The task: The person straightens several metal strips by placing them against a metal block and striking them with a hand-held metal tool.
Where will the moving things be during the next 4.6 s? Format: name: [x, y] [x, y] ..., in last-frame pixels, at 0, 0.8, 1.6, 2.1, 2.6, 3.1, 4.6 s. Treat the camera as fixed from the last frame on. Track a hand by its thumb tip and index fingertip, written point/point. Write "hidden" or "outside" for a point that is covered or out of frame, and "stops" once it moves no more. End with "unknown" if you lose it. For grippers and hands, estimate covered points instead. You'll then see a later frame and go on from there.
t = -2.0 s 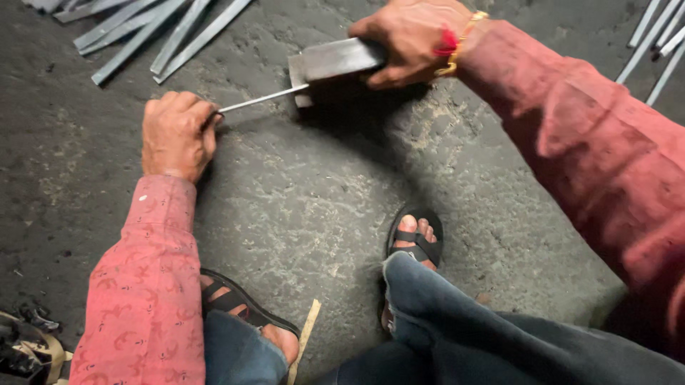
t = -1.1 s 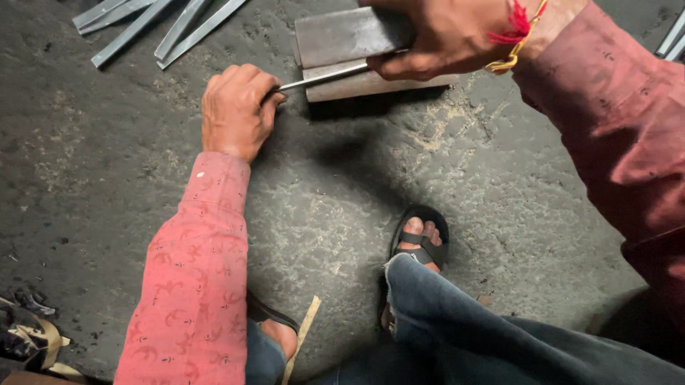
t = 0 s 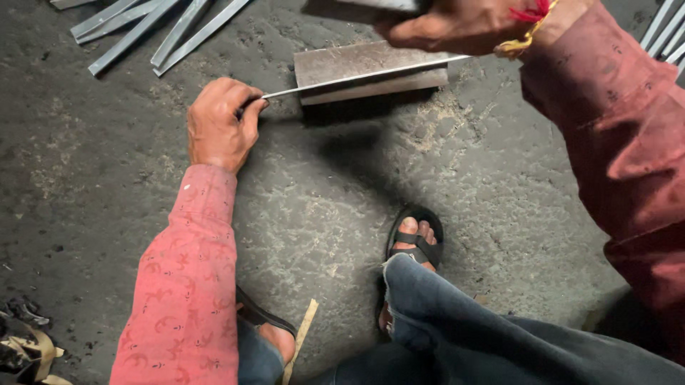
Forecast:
hand-held steel striking block: [369, 6] [325, 75] [333, 69] [327, 72] [410, 162] [419, 205] [424, 216]
thin flat metal strip: [362, 76] [369, 75] [373, 71] [390, 71] [396, 87] [498, 101] hidden
thin flat metal strip: [194, 9] [194, 9] [194, 9] [194, 9] [194, 9] [194, 9] [425, 125]
left hand: [261, 102]/[257, 97] [266, 103]/[265, 99] [271, 101]/[267, 94] [273, 98]/[273, 92] [284, 118]/[287, 120] [396, 182]/[389, 187] [281, 135]/[273, 119]
right hand: [396, 36]/[416, 10] [346, 101]/[332, 63] [358, 91]/[357, 62] [348, 99]/[338, 64] [426, 191]/[426, 158] [430, 228]/[436, 203] [437, 237]/[443, 217]

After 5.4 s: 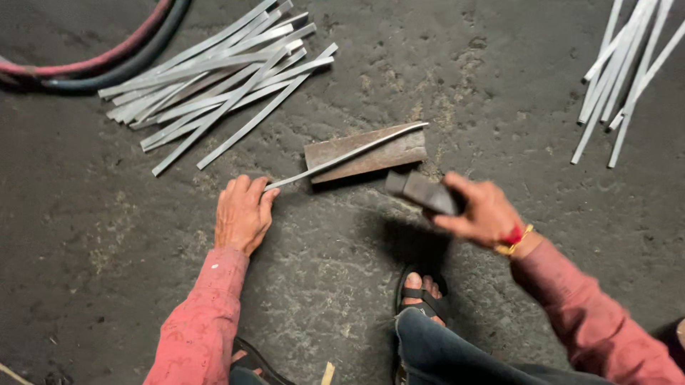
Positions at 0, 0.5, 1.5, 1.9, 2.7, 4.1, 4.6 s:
hand-held steel striking block: [426, 192] [360, 146] [347, 141] [331, 152] [371, 116] [333, 147] [324, 144]
thin flat metal strip: [337, 160] [326, 161] [319, 170] [298, 172] [315, 166] [342, 147] [359, 152]
left hand: [276, 192]/[267, 181] [259, 190]/[258, 192] [244, 183]/[244, 185] [243, 179]/[243, 182] [239, 170]/[236, 182] [270, 157]/[269, 166] [274, 150]/[273, 165]
right hand: [437, 221]/[444, 186] [375, 161]/[373, 138] [363, 165]/[374, 132] [348, 168]/[356, 140] [383, 143]/[392, 111] [348, 166]/[353, 142] [338, 166]/[343, 137]

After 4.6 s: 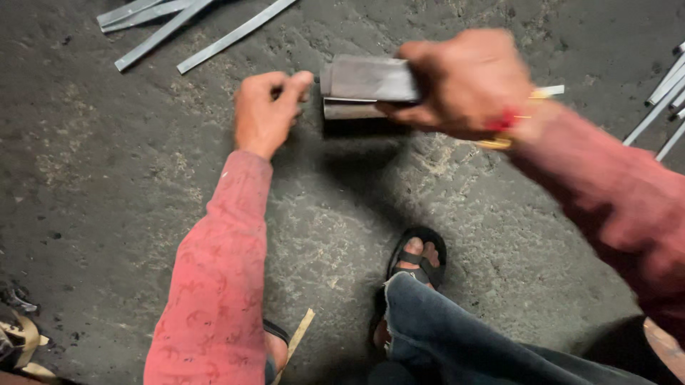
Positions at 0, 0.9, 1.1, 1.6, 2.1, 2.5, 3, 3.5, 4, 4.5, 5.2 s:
hand-held steel striking block: [377, 79] [339, 83] [450, 59] [518, 76] [386, 73] [420, 38] [399, 83] [373, 62] [353, 70] [432, 36] [409, 77]
thin flat metal strip: [412, 98] [425, 88] [414, 85] [408, 83] [398, 83] [398, 88] [395, 93] [391, 87] [412, 81] [371, 90] [355, 93]
left hand: [306, 77]/[298, 96] [279, 100]/[273, 84] [309, 91]/[310, 64] [298, 98]/[299, 91] [296, 98]/[294, 95] [299, 99]/[295, 96] [300, 101]/[296, 91] [296, 103]/[293, 103] [288, 111]/[294, 101] [257, 116]/[257, 109] [233, 117]/[231, 109]
right hand: [389, 111]/[401, 75] [357, 112]/[361, 76] [450, 95]/[464, 55] [506, 109]/[532, 88] [402, 98]/[412, 66] [435, 89]/[441, 38] [413, 106]/[420, 72] [389, 96]/[399, 58] [369, 100]/[374, 65] [445, 86]/[468, 57] [423, 102]/[429, 67]

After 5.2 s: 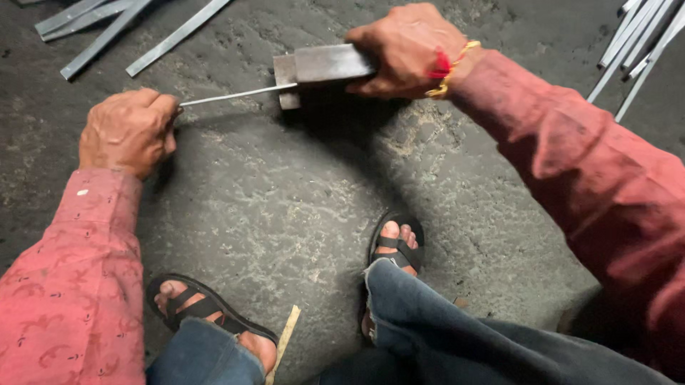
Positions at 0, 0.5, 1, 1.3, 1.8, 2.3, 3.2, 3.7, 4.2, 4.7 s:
hand-held steel striking block: [338, 63] [365, 51] [396, 28] [419, 11] [374, 55] [366, 68] [410, 187] [416, 192] [363, 94] [321, 50]
thin flat metal strip: [291, 86] [283, 86] [286, 82] [290, 82] [304, 85] [300, 92] [327, 99] [255, 57] [262, 95] [248, 83]
left hand: [167, 124]/[162, 116] [153, 126]/[144, 120] [174, 114]/[160, 116] [190, 109]/[173, 81] [195, 103]/[189, 98] [200, 110]/[191, 100] [388, 98]/[394, 86] [183, 22]/[179, 19] [196, 98]/[193, 102] [186, 92]/[183, 98]
right hand: [356, 87]/[358, 50] [381, 74]/[387, 39] unknown

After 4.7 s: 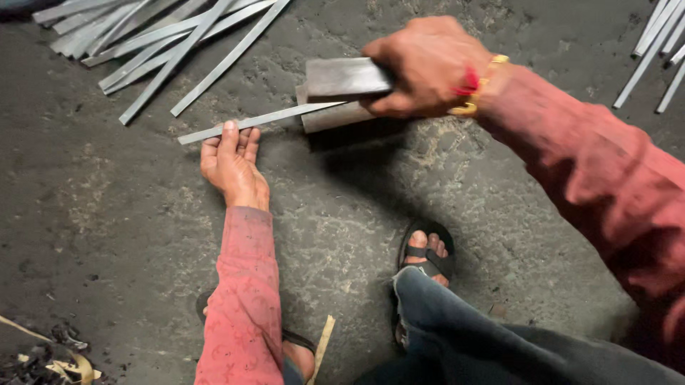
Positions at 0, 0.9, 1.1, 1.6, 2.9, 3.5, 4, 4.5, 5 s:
hand-held steel striking block: [351, 79] [416, 210] [426, 229] [431, 200] [453, 42] [412, 83] [417, 54] [415, 64] [424, 57]
thin flat metal strip: [287, 113] outside outside outside hidden hidden hidden hidden hidden
thin flat metal strip: [253, 34] [253, 34] [253, 34] [261, 65] [397, 82] [376, 99] [384, 90] [380, 91] [391, 81]
left hand: [232, 126]/[230, 131] [494, 91]/[514, 86] [579, 150]/[579, 144] [234, 95]/[217, 82] [310, 122]/[303, 114] [312, 130]/[302, 133] [307, 119]/[297, 121] [307, 121]/[297, 123] [312, 113]/[303, 117]
right hand: [375, 107]/[378, 77] [405, 244]/[407, 224] [424, 236]/[427, 216] [446, 223]/[451, 202] [466, 84]/[485, 44] [421, 100]/[438, 67] [424, 85]/[440, 44] [429, 90]/[440, 57] [434, 85]/[445, 44]

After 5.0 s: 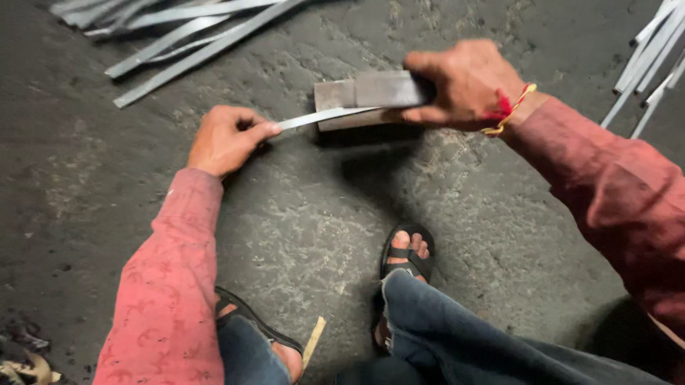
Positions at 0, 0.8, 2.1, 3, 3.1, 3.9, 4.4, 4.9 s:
hand-held steel striking block: [392, 90] [357, 87] [321, 113] [448, 191] [456, 177] [384, 70] [404, 65] [427, 59]
thin flat metal strip: [359, 109] [364, 110] [421, 96] [409, 107] [408, 103] [375, 107] [367, 107] [360, 107]
left hand: [277, 130]/[268, 132] [303, 114]/[292, 120] [201, 103]/[231, 131] [298, 123]/[292, 119] [295, 122]/[290, 118] [287, 120]/[283, 116] [264, 125]/[263, 122] [249, 127]/[245, 126]
right hand: [399, 119]/[414, 80] [363, 115]/[382, 81] [332, 136]/[339, 106] [452, 211]/[465, 193] [457, 197]/[470, 173] [389, 104]/[399, 70] [413, 103]/[426, 64] [437, 99]/[440, 61]

